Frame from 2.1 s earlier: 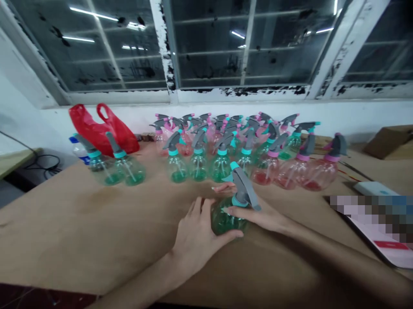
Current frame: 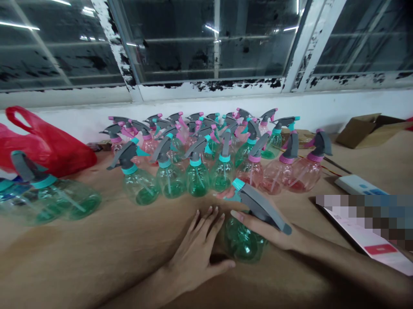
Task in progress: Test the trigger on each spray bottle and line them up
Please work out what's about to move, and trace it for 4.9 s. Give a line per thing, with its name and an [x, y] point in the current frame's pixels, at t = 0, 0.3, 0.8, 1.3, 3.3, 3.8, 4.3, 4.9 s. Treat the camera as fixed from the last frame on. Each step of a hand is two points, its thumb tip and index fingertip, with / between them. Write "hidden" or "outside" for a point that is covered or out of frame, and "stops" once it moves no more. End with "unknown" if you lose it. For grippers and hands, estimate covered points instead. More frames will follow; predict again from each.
green spray bottle with grey trigger head: [247, 227] [248, 226] [252, 228] [250, 225] [249, 213] [249, 212] [253, 217] [252, 222]
left hand: [234, 266]/[225, 218] [232, 263]/[225, 223] [232, 264]/[227, 222] [232, 262]/[226, 223] [231, 258]/[226, 223] stops
right hand: [235, 216]/[224, 199] [232, 214]/[225, 202] [237, 211]/[237, 217] [235, 214]/[226, 196] [236, 197]/[227, 187] [237, 198]/[231, 187] [240, 198]/[243, 209] [238, 211]/[229, 194]

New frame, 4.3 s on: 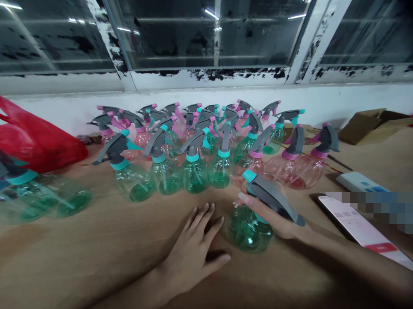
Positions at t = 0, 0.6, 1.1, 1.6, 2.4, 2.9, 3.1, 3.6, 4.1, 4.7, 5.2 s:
green spray bottle with grey trigger head: [254, 218] [254, 225] [253, 224] [252, 224] [253, 222] [252, 219] [252, 220] [253, 217] [253, 216] [255, 209] [256, 208]
right hand: [241, 198]/[243, 209] [238, 212]/[229, 193] [237, 213]/[229, 192] [237, 211]/[229, 193] [241, 208]/[232, 193] [240, 204]/[233, 190] [240, 203]/[233, 189] [240, 201]/[233, 190] [241, 199]/[237, 190] [243, 190]/[235, 182] [244, 192]/[239, 179]

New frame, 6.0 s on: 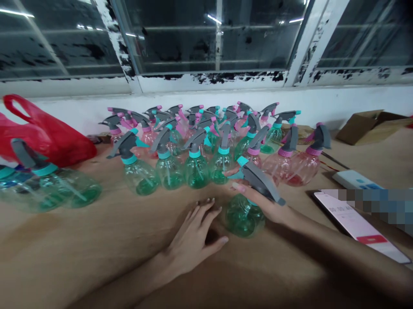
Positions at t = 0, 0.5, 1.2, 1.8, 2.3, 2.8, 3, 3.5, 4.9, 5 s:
green spray bottle with grey trigger head: [246, 203] [174, 236] [96, 208] [102, 178] stops
green spray bottle with grey trigger head: [137, 169] [137, 169] [137, 169] [137, 169] [137, 176] [138, 221] [161, 231] [220, 230] [232, 205] [233, 206]
left hand: [225, 239]/[222, 211] [188, 256]/[176, 217] [88, 222]/[73, 209] [96, 189]/[85, 180] [92, 191]/[75, 177] [149, 248]/[131, 207] [172, 257]/[155, 215] [236, 263]/[210, 216] [214, 249]/[213, 211] [215, 248]/[212, 211]
right hand: [236, 188]/[230, 178] [139, 238]/[140, 212] [117, 200]/[124, 186] [123, 179]/[138, 155] [121, 182]/[140, 159] [128, 242]/[114, 211] [164, 257]/[146, 222] [197, 230]/[192, 197] [221, 186]/[220, 192] [220, 186]/[223, 197]

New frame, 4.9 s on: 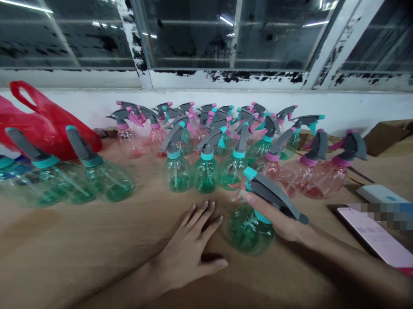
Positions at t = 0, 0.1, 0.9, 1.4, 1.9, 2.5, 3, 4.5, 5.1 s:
right hand: [243, 196]/[240, 202] [242, 195]/[243, 208] [239, 199]/[232, 189] [238, 198]/[231, 188] [238, 199]/[230, 189] [239, 200]/[233, 188] [238, 201]/[232, 189] [241, 200]/[236, 197] [239, 201]/[229, 185]

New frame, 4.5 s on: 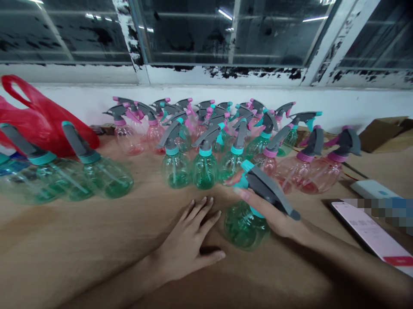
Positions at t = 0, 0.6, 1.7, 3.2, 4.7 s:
green spray bottle with grey trigger head: [250, 213] [248, 213] [248, 213] [249, 223] [251, 222]
right hand: [237, 194]/[233, 192] [236, 196]/[227, 180] [236, 197]/[229, 185] [234, 209]/[225, 194] [238, 207]/[227, 189]

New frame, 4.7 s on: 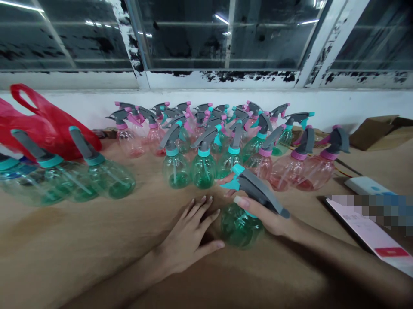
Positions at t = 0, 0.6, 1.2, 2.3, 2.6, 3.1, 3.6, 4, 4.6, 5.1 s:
green spray bottle with grey trigger head: [245, 215] [203, 218] [135, 212] [141, 171] stops
green spray bottle with grey trigger head: [174, 161] [174, 161] [174, 161] [174, 161] [174, 165] [174, 173] [175, 189] [187, 207] [237, 216] [251, 212]
left hand: [222, 247]/[220, 212] [207, 250]/[193, 212] [140, 227]/[128, 205] [138, 181]/[131, 174] [135, 182]/[128, 176] [138, 184]/[126, 174] [130, 190]/[118, 176] [138, 209]/[135, 193] [245, 242]/[231, 213] [258, 242]/[242, 199]
right hand: [234, 202]/[224, 186] [182, 205]/[181, 190] [101, 237]/[108, 180] [165, 167]/[180, 158] [164, 168]/[178, 164] [161, 182]/[179, 163] [171, 205]/[172, 176] [193, 227]/[183, 189] [248, 234]/[228, 172] [241, 201]/[232, 186]

